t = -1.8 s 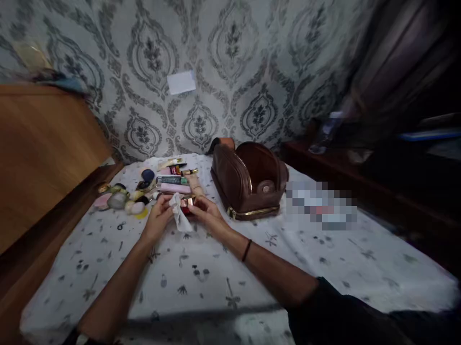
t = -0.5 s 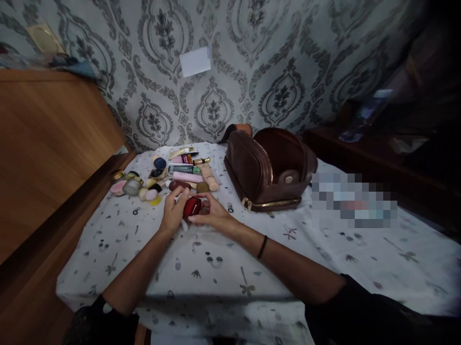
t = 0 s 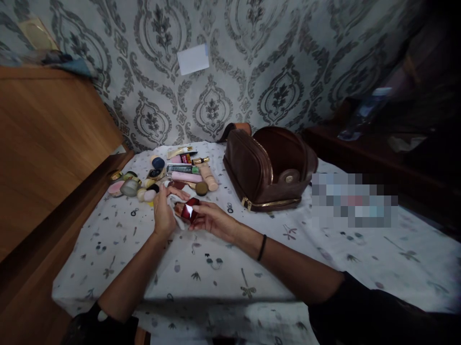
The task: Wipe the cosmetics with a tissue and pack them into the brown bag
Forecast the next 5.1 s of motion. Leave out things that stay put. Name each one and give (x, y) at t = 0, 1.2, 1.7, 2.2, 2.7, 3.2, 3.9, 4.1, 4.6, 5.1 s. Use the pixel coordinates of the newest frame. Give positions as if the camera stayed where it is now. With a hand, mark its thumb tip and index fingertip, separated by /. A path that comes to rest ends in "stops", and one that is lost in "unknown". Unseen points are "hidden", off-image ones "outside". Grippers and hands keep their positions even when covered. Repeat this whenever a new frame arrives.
white tissue: (175, 208) (185, 196) (189, 198) (190, 195) (183, 194) (186, 215) (192, 210) (194, 214) (190, 218) (190, 214)
red cosmetic jar with gold band: (189, 211) (193, 204) (202, 202) (200, 204) (197, 205) (201, 222) (206, 220) stops
left hand: (163, 182)/(183, 200) (185, 189)/(186, 201) (193, 197)/(198, 194) (192, 195)/(195, 190) (187, 192)/(188, 190) (190, 214)/(192, 212) (193, 211)/(196, 209) (197, 215)/(202, 212) (190, 219)/(195, 216) (191, 214)/(196, 212)
right hand: (190, 207)/(187, 208) (194, 201)/(194, 202) (191, 210)/(196, 194) (200, 189)/(195, 192) (197, 193)/(191, 196) (197, 217)/(198, 202) (209, 220)/(200, 204) (209, 219)/(201, 204) (210, 214)/(204, 203) (211, 223)/(200, 203)

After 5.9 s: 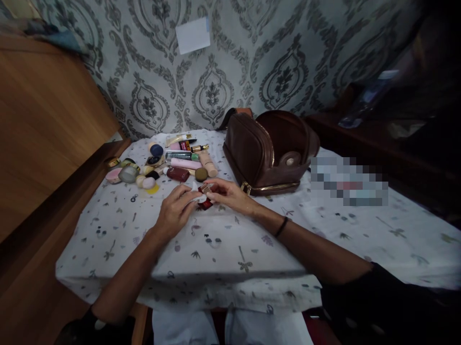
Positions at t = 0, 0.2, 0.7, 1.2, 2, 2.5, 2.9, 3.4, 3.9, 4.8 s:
white tissue: (198, 198) (197, 199) (187, 196) (197, 198) (190, 198) (196, 198) (191, 196) (193, 198) (203, 198) (195, 201)
red cosmetic jar with gold band: (206, 198) (205, 197) (203, 198) (208, 206) (203, 204) (206, 201) (203, 197) (209, 208) (214, 208) (206, 209)
left hand: (196, 200)/(204, 195) (196, 200)/(201, 195) (190, 195)/(193, 190) (197, 200)/(202, 195) (192, 198)/(197, 195) (196, 201)/(203, 196) (191, 196)/(195, 194) (196, 198)/(200, 196) (201, 206)/(207, 203) (196, 202)/(201, 199)
right hand: (206, 195)/(201, 184) (206, 193)/(203, 186) (209, 205)/(203, 185) (206, 194)/(205, 196) (207, 202)/(199, 188) (204, 192)/(204, 190) (206, 197)/(202, 183) (204, 195)/(203, 201) (204, 190)/(209, 203) (204, 204)/(201, 198)

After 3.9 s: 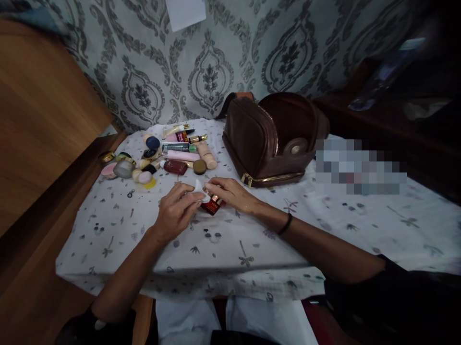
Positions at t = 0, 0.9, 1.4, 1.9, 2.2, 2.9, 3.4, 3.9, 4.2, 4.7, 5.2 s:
white tissue: (200, 192) (192, 195) (191, 193) (190, 192) (192, 194) (194, 193) (194, 193) (195, 195) (193, 193) (196, 194) (198, 193)
red cosmetic jar with gold band: (212, 202) (204, 203) (205, 197) (201, 199) (203, 201) (206, 194) (207, 203) (209, 198) (203, 201) (204, 199) (208, 197)
left hand: (198, 201)/(205, 198) (193, 196)/(198, 194) (191, 192)/(195, 191) (191, 192)/(195, 190) (193, 195)/(199, 191) (193, 193)/(197, 191) (194, 195)/(199, 192) (194, 195)/(198, 194) (192, 193)/(196, 191) (195, 196)/(200, 192) (197, 199)/(203, 195)
right hand: (202, 184)/(208, 196) (201, 199)/(199, 192) (202, 186)/(203, 190) (205, 195)/(200, 179) (204, 191)/(201, 185) (206, 185)/(204, 180) (203, 191)/(204, 193) (205, 185)/(205, 188) (206, 197)/(198, 186) (204, 196)/(200, 187) (204, 184)/(210, 193)

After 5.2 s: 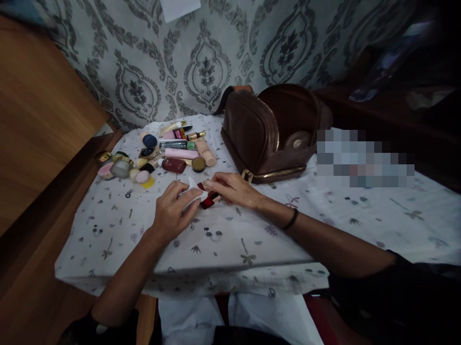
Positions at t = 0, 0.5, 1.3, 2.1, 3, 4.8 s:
white tissue: (197, 192) (199, 193) (192, 198) (182, 202) (202, 186) hidden
red cosmetic jar with gold band: (208, 196) (212, 187) (206, 192) (202, 188) (210, 202) hidden
left hand: (197, 198)/(202, 193) (199, 200)/(205, 195) (195, 197)/(195, 194) (188, 192)/(194, 178) (205, 192)/(210, 193) unknown
right hand: (203, 182)/(210, 191) (210, 173)/(213, 188) (209, 180)/(203, 185) (206, 197)/(203, 168) (207, 222)/(198, 167) unknown

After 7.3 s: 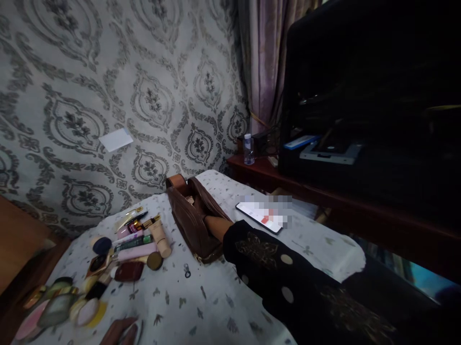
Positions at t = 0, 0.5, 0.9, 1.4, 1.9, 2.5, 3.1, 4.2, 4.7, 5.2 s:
white tissue: hidden hidden hidden (133, 332) (126, 338) (75, 322) (99, 266) hidden hidden (117, 303)
frosted jar with gold lid: (58, 309) (58, 309) (58, 309) (58, 309) (58, 309) (58, 309) hidden (60, 303) (89, 300) (127, 295)

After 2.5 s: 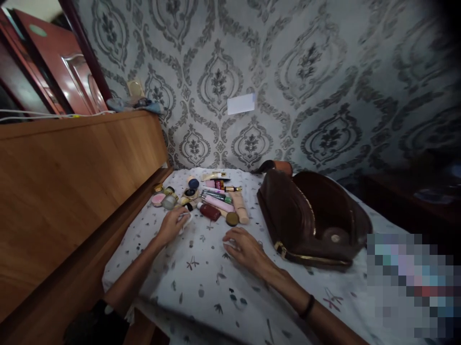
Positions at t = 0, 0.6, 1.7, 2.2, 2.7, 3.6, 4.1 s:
white tissue: (184, 217) (191, 195) hidden hidden (212, 225) (211, 226) (219, 228)
frosted jar with gold lid: (169, 201) hidden (172, 200) (191, 211) (223, 227) (225, 231) (227, 237)
left hand: (189, 213)/(190, 216) (190, 190)/(190, 188) (176, 195)/(170, 193) unknown
right hand: (227, 244)/(223, 242) (219, 240)/(214, 242) (218, 241)/(214, 244) (217, 243)/(213, 242) (223, 231)/(216, 222) (215, 241)/(221, 221) (219, 244)/(219, 221)

